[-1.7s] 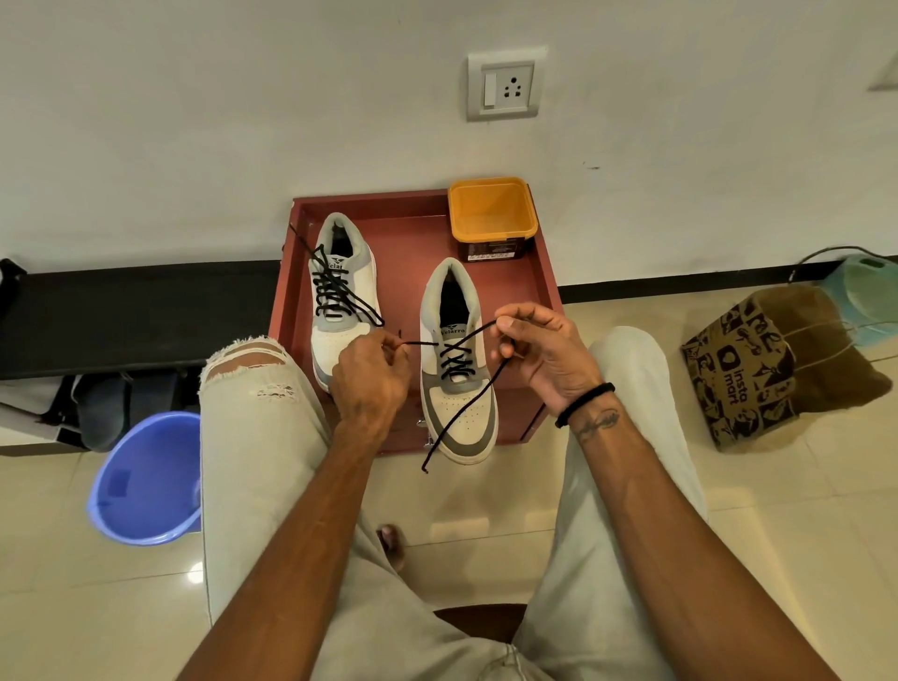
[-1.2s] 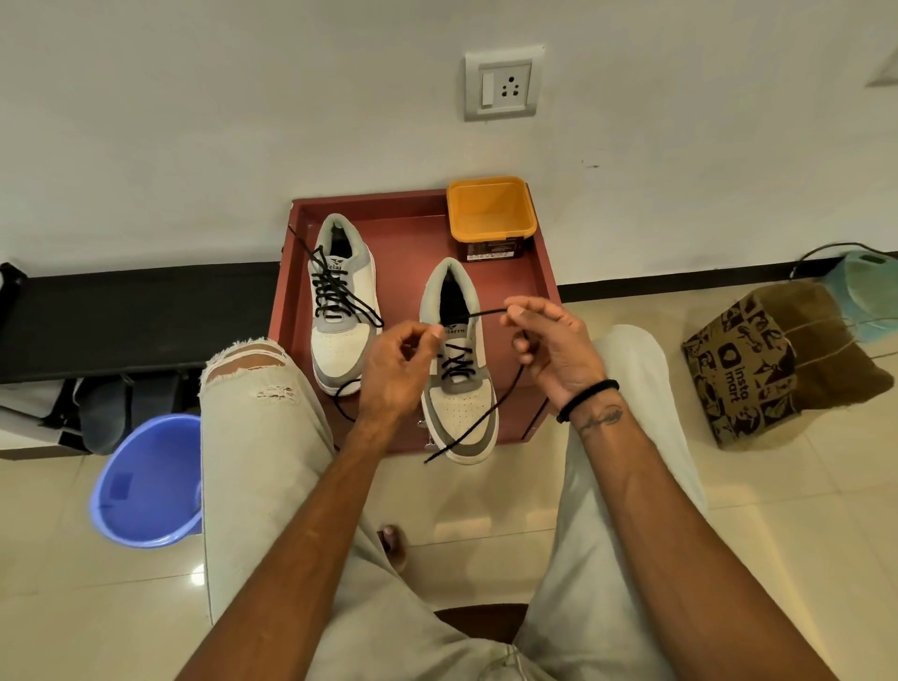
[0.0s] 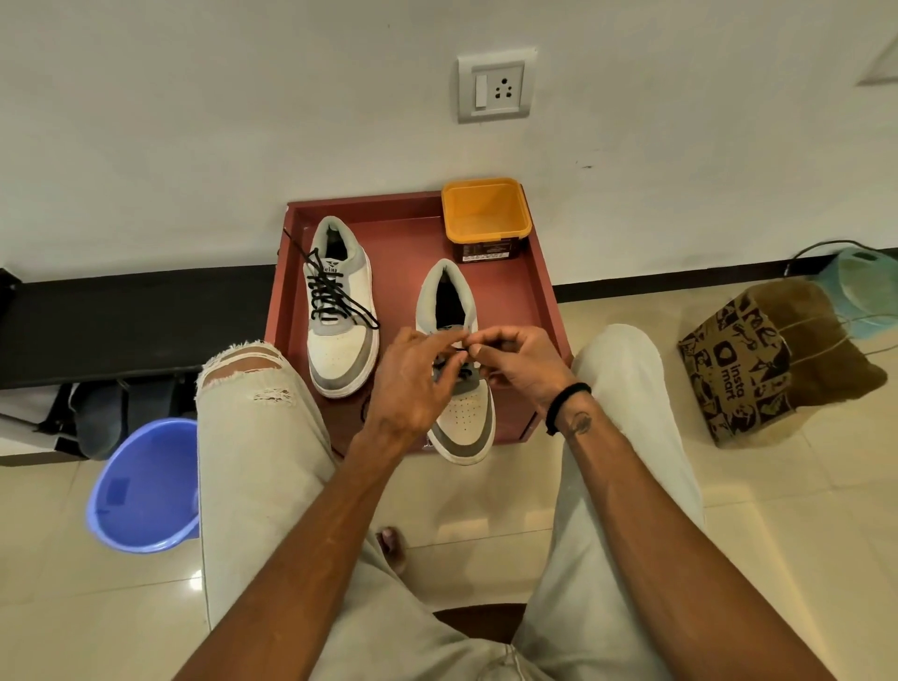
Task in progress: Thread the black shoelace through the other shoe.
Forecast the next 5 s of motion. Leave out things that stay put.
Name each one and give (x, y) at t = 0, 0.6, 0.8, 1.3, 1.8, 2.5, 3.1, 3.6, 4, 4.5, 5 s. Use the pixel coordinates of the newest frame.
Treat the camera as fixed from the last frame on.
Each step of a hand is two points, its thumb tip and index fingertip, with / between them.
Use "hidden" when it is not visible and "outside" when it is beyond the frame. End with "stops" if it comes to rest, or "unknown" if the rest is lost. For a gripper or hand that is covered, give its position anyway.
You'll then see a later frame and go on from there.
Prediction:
left hand: (462, 356)/(459, 329) (455, 355)/(454, 341) (448, 346)/(444, 335) (450, 341)/(444, 334) (453, 336)/(449, 330) (456, 345)/(450, 334) (449, 349)/(451, 339) (449, 357)/(452, 337) (438, 339)/(413, 303) (429, 361)/(418, 327) (423, 348)/(424, 345)
right hand: (472, 351)/(469, 345) (471, 352)/(467, 345) (478, 346)/(476, 326) (456, 342)/(471, 337) (471, 342)/(470, 337) (475, 339)/(473, 341) (505, 316)/(501, 315) (508, 310)/(501, 316) (506, 311)/(508, 309) (499, 324)/(496, 325) (534, 300)/(530, 302)

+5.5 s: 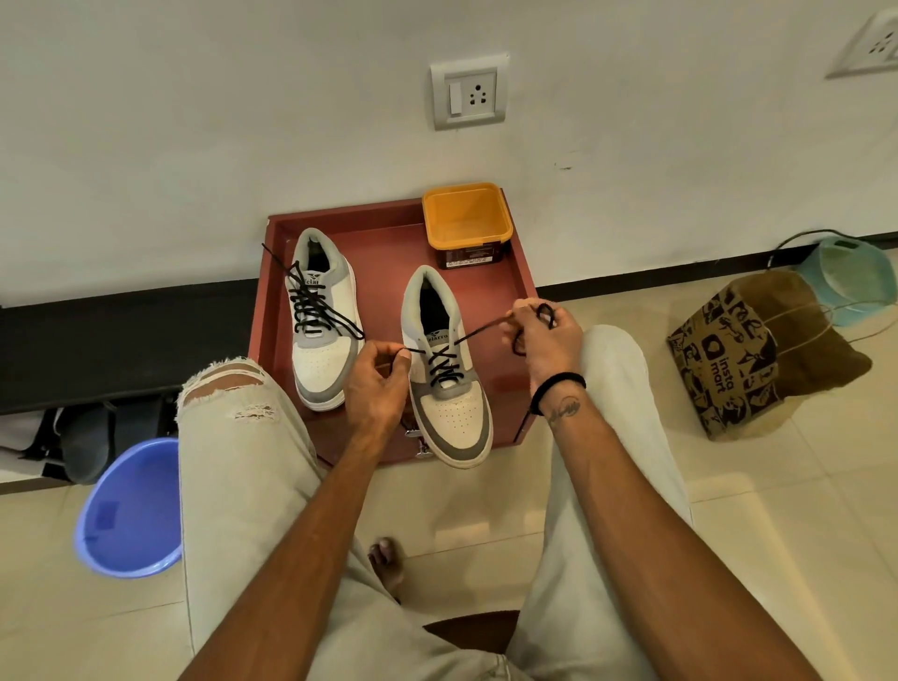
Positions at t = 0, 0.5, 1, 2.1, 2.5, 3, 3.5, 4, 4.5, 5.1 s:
black shoelace: (445, 361) (443, 359) (449, 360) (444, 393) (468, 388) (446, 385) (442, 364) (435, 366) stops
left hand: (401, 350)/(400, 350) (399, 336)/(395, 322) (433, 361)/(433, 346) (411, 355)/(402, 340) (488, 301)/(494, 326) (445, 353)/(442, 360) (434, 342)/(409, 349) (421, 349)/(410, 345) (421, 346)/(409, 339) (408, 341)/(406, 338)
right hand: (518, 304)/(524, 304) (484, 319)/(478, 315) (499, 302)/(514, 299) (598, 2)/(528, 130) (488, 127)/(440, 180) (447, 325)/(442, 333) (442, 338)/(441, 326) (432, 342)/(425, 332) (433, 345)/(423, 342) (429, 337)/(422, 324)

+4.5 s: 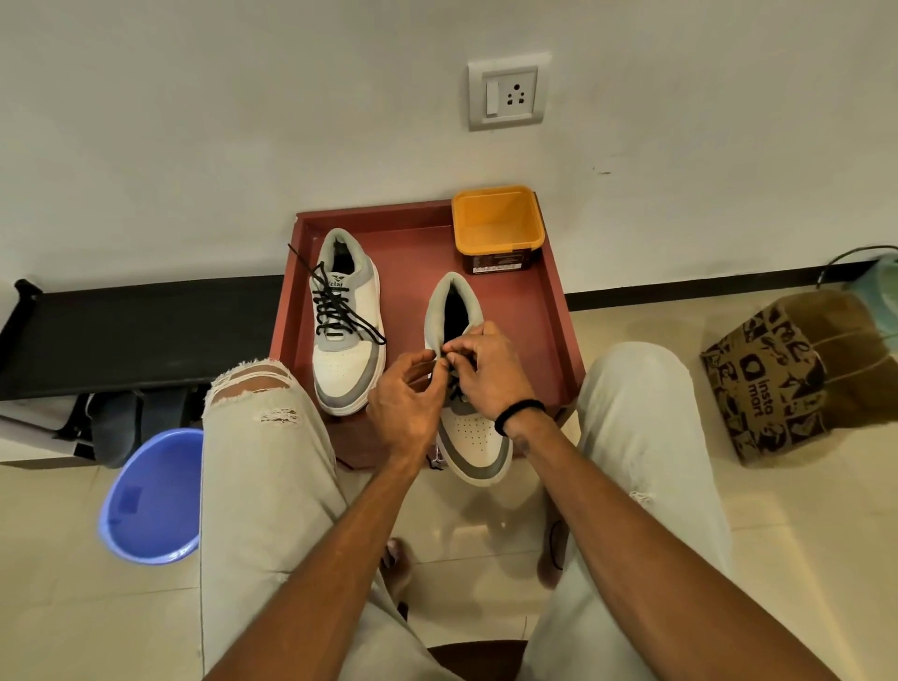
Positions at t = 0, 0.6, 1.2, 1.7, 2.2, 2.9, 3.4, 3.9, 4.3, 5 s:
left hand: (443, 358)/(432, 349) (431, 352)/(429, 348) (369, 344)/(373, 342) (435, 348)/(434, 350) (427, 343)/(429, 352) (410, 332)/(413, 342) (372, 342)/(373, 343) (438, 359)/(436, 347) (431, 350)/(427, 336) (428, 343)/(435, 336)
right hand: (456, 356)/(445, 353) (453, 348)/(445, 335) (454, 355)/(449, 339) (455, 353)/(445, 344) (448, 365)/(456, 347) (452, 389)/(476, 323) (458, 386)/(476, 329) (462, 372)/(474, 325) (464, 345)/(467, 339) (498, 332)/(501, 326)

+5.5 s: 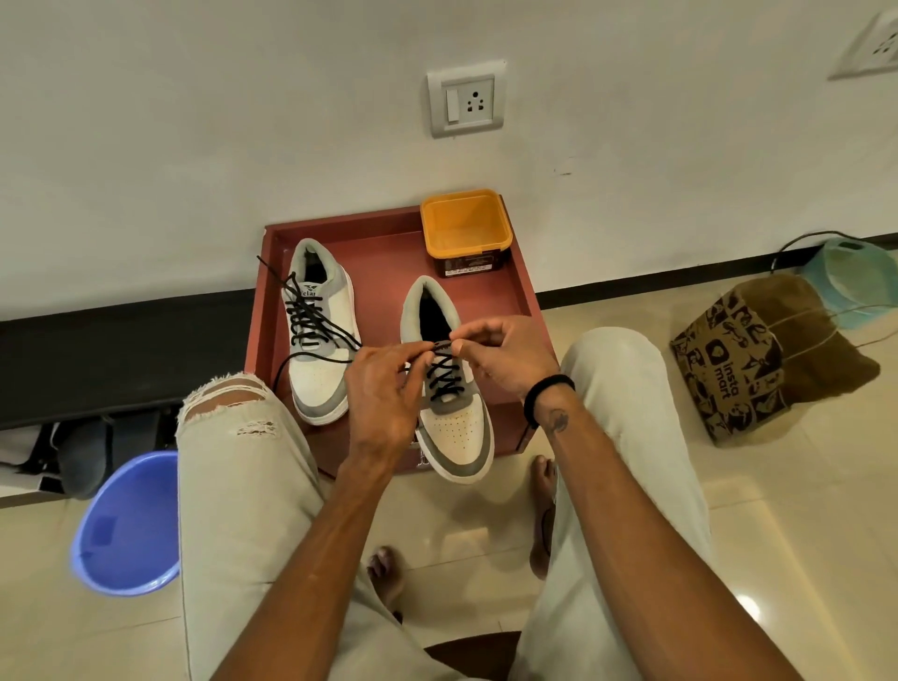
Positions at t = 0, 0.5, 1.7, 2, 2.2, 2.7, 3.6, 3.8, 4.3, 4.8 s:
left hand: (429, 353)/(428, 338) (434, 355)/(434, 343) (445, 344)/(444, 334) (446, 345)/(446, 333) (443, 354)/(441, 343) (464, 400)/(438, 351) (411, 366)/(410, 369) (397, 359)/(400, 364) (401, 330)/(389, 333) (428, 328)/(405, 309)
right hand: (457, 346)/(455, 338) (455, 346)/(447, 336) (466, 347)/(454, 344) (470, 336)/(465, 340) (483, 325)/(472, 332) (488, 302)/(485, 303) (510, 324)/(500, 327) (544, 286)/(534, 283) (490, 303)/(489, 284) (442, 351)/(447, 354)

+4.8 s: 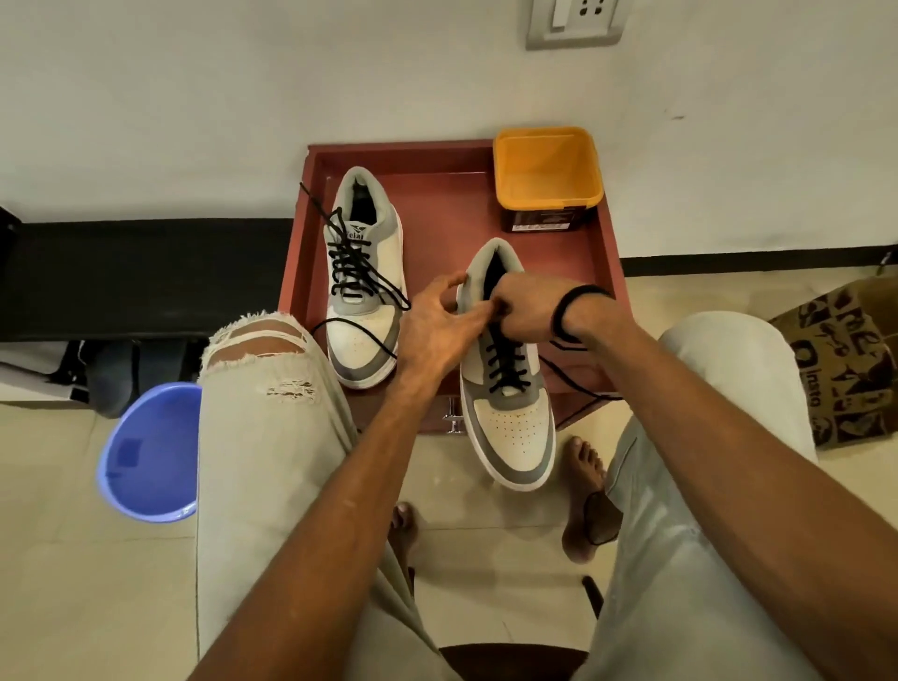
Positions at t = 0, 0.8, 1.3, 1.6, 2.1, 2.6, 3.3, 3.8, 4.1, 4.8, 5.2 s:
black shoelace: (505, 358) (505, 358) (505, 358) (505, 358) (505, 358) (505, 358) (505, 358) (506, 358) (507, 361) (514, 369) (529, 425)
left hand: (497, 297)/(468, 268) (523, 354)/(478, 304) (512, 337)/(481, 282) (488, 326)/(487, 296) (480, 337)/(477, 295) (497, 365)/(467, 297) (441, 328)/(450, 304) (476, 330)/(470, 328) (460, 322)/(459, 330) (426, 253)/(443, 258) (481, 168)/(480, 164)
right hand: (507, 325)/(511, 329) (493, 301)/(501, 321) (517, 272)/(516, 272) (506, 366)/(499, 317) (503, 368)/(528, 335) (496, 376)/(513, 317) (529, 328)/(513, 281) (512, 314)/(515, 309) (558, 286)/(572, 272) (656, 249)/(655, 232) (654, 142)/(673, 117)

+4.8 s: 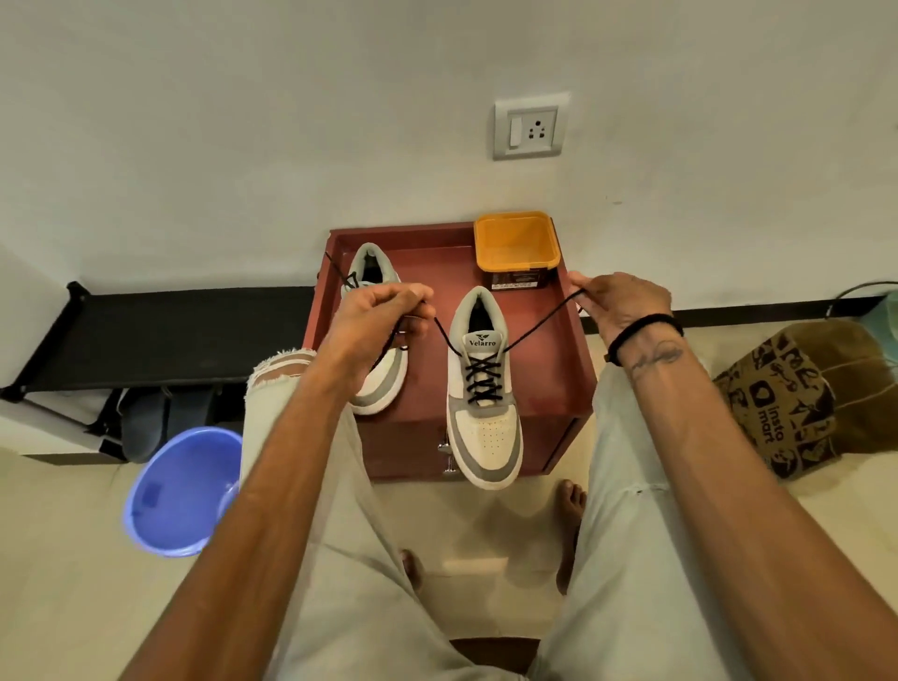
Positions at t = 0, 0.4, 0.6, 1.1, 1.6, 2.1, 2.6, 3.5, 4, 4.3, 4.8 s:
black shoelace: (483, 374) (485, 392) (486, 393) (490, 396) (499, 401) (489, 388) (485, 380) (484, 376) (480, 364) stops
left hand: (417, 293)/(430, 298) (449, 233)/(450, 232) (435, 177)/(445, 192) (489, 109)/(486, 132) (534, 143)/(545, 165) (476, 230)/(477, 281) (445, 274)/(457, 275) (453, 392)/(449, 382) (460, 363)/(459, 363) (416, 355)/(422, 366) (447, 355)/(458, 348)
right hand: (589, 291)/(587, 280) (555, 216)/(563, 202) (541, 176)/(538, 163) (522, 153)/(518, 135) (491, 222)/(493, 208) (500, 304)/(482, 307) (485, 313)/(471, 300) (513, 390)/(514, 376) (535, 359)/(535, 357) (560, 367)/(555, 366) (551, 355)/(538, 355)

